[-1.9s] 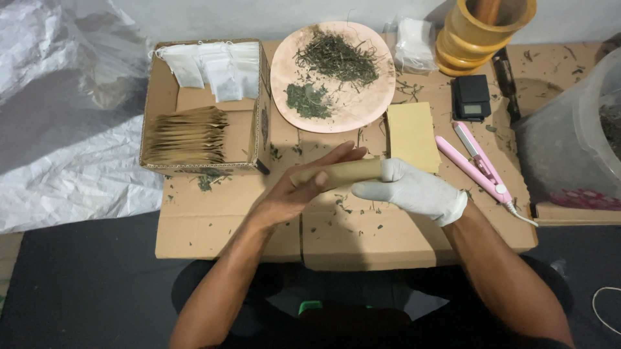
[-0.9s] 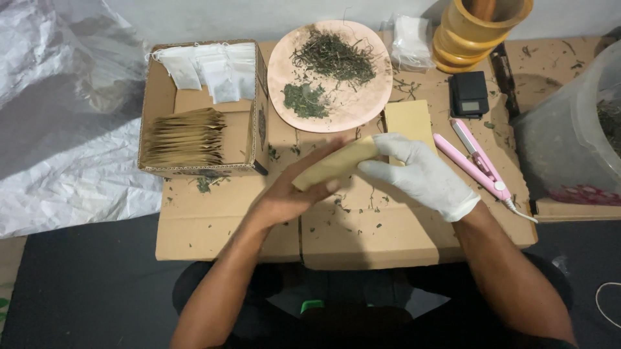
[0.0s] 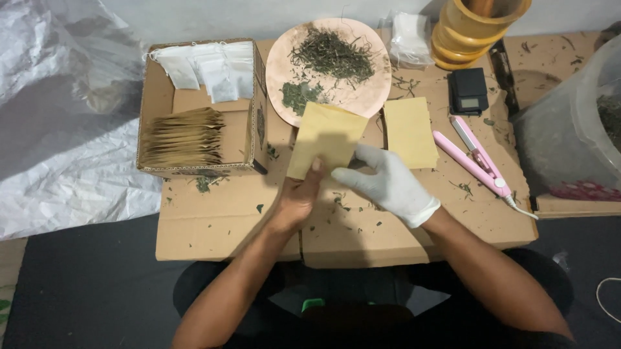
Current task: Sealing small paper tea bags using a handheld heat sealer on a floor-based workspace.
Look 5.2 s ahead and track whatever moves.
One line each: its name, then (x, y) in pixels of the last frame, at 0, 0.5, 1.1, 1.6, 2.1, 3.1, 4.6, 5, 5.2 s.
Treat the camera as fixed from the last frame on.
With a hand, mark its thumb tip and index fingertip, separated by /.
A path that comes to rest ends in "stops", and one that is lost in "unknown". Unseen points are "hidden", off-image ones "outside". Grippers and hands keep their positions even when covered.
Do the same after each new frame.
brown paper pouch: (326, 143) (343, 148) (338, 173) (335, 181) (335, 193) (336, 195) (339, 193) (340, 189) (338, 187)
left hand: (314, 165)/(325, 149) (335, 161)/(334, 164) (332, 166)/(332, 168) (323, 163)/(323, 168) (323, 166)/(325, 171) (312, 165)/(320, 156) (323, 181)/(331, 160) (327, 174)/(333, 164) (326, 172)/(331, 162)
right hand: (334, 180)/(342, 169) (345, 168)/(352, 169) (344, 176)/(349, 181) (338, 179)/(350, 190) (349, 165)/(348, 170) (360, 168)/(351, 154) (352, 182)/(349, 170) (353, 177)/(350, 171) (348, 178)/(345, 162)

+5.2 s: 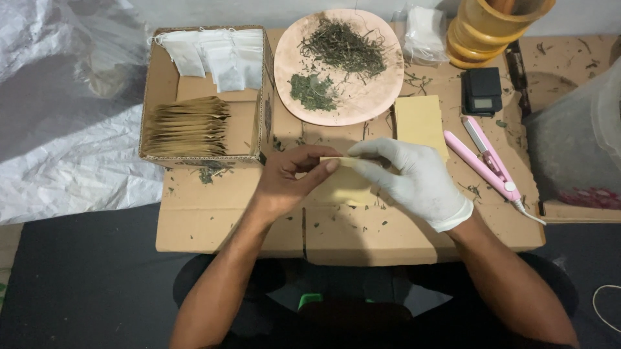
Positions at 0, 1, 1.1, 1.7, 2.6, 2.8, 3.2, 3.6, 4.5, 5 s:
brown paper pouch: (345, 182) (349, 190) (346, 184) (347, 149) (342, 146) (346, 149) (354, 165) (354, 168) (356, 177) (353, 178)
pink handheld heat sealer: (485, 162) (485, 162) (485, 162) (485, 162) (498, 155) (489, 164) (416, 164) (385, 146) (375, 155) (367, 164)
left hand: (334, 167)/(339, 156) (331, 161)/(340, 151) (329, 158)/(336, 148) (335, 163)/(339, 153) (333, 163)/(336, 147) (337, 165)/(341, 147) (348, 179)/(349, 176) (344, 176)/(347, 168) (348, 174)/(336, 122) (344, 178)/(345, 146)
right hand: (357, 173)/(353, 157) (366, 166)/(354, 152) (362, 172)/(355, 148) (424, 145)/(435, 110) (488, 167)/(506, 147) (489, 185)/(492, 154) (417, 186)/(411, 148) (381, 167)/(378, 135) (379, 174)/(374, 147) (365, 176)/(360, 155)

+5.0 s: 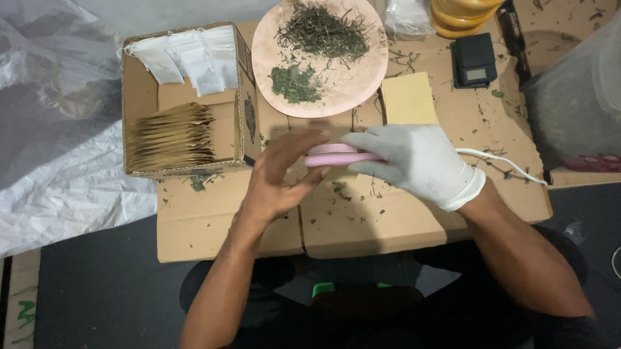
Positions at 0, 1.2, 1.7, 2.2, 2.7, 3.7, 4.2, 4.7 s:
brown paper pouch: (340, 170) (334, 173) (328, 160) (329, 162) (340, 161) (341, 156) (338, 159) (330, 184)
pink handheld heat sealer: (351, 155) (347, 158) (348, 156) (346, 156) (345, 156) (351, 152) (349, 157) (338, 173)
left hand: (330, 170)/(327, 137) (322, 168)/(336, 153) (322, 173)/(346, 166) (323, 174)/(345, 169) (321, 171)/(335, 168) (305, 166)/(317, 164) (315, 172)/(315, 158) (326, 175)/(323, 160)
right hand: (352, 166)/(345, 144) (350, 169)/(343, 148) (352, 169)/(344, 148) (351, 167)/(343, 145) (351, 166)/(344, 143) (361, 162)/(353, 139) (356, 166)/(348, 143) (342, 182)/(336, 163)

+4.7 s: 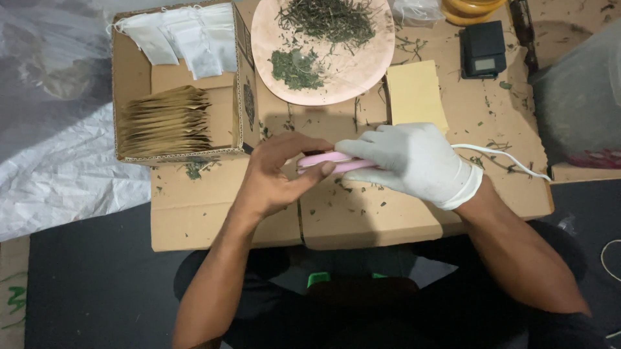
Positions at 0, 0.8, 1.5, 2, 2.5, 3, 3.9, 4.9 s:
brown paper pouch: (336, 174) (339, 165) (333, 185) (329, 189) (341, 171) (341, 163) (320, 163) (330, 152)
pink handheld heat sealer: (345, 163) (349, 167) (344, 171) (342, 173) (342, 171) (347, 161) (335, 156) (343, 148)
left hand: (331, 165)/(329, 149) (326, 166)/(325, 160) (331, 176)/(327, 164) (330, 172)/(326, 168) (327, 174)/(326, 167) (322, 171)/(324, 155) (332, 164)/(324, 149) (315, 161)/(317, 141)
right hand: (348, 172)/(342, 152) (350, 180)/(343, 159) (345, 185)/(343, 166) (345, 187)/(344, 167) (348, 183)/(344, 165) (356, 174)/(348, 152) (339, 163)/(341, 146) (353, 163)/(350, 137)

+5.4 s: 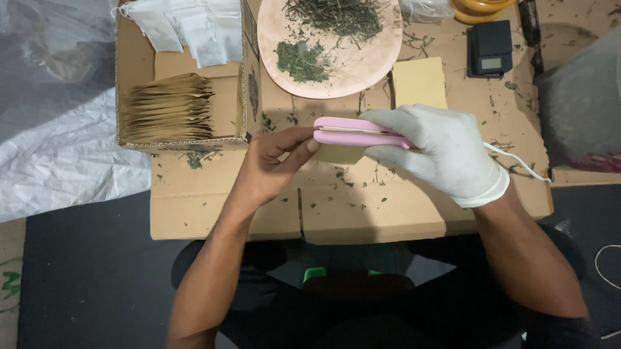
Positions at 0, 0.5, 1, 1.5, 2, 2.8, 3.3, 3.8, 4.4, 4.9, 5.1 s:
brown paper pouch: (341, 151) (328, 136) (294, 111) (172, 72) (199, 75) (230, 67) hidden hidden hidden hidden hidden
pink handheld heat sealer: (362, 133) (421, 102) (500, 88) (482, 113) (479, 117) (492, 125) stops
left hand: (313, 144)/(325, 133) (301, 134)/(302, 122) (266, 118)/(262, 94) (141, 79)/(118, 47) (174, 70)/(169, 38) (220, 84)/(218, 63) (228, 82)/(226, 72) (255, 118)/(249, 93) (258, 74)/(207, 31) (256, 89)/(217, 37) (249, 79)/(209, 36)
right hand: (371, 152)/(369, 124) (410, 132)/(407, 72) (492, 102)/(519, 72) (470, 127)/(499, 105) (466, 137)/(496, 104) (353, 156)/(347, 140) (320, 150)/(311, 134) (315, 146)/(316, 134) (322, 145)/(316, 132) stops

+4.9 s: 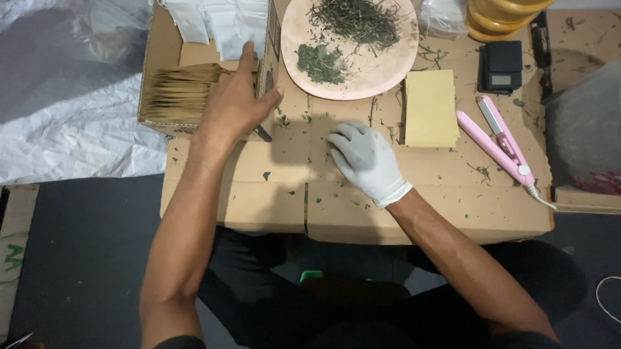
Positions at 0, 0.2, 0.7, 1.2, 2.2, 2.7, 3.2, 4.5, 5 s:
left hand: (276, 93)/(246, 44) (271, 84)/(239, 42) (185, 43)/(183, 34) (199, 42)/(171, 24) (182, 39)/(182, 31) (184, 35)/(174, 26) (186, 39)/(179, 37) (324, 154)/(324, 150) (347, 165)/(337, 152)
right hand: (333, 150)/(328, 137) (334, 151)/(328, 137) (335, 148)/(329, 136) (335, 150)/(329, 137) (337, 150)/(331, 138) (335, 150)/(332, 139) (335, 152)/(331, 139) (330, 151)/(344, 116) (329, 159)/(334, 124)

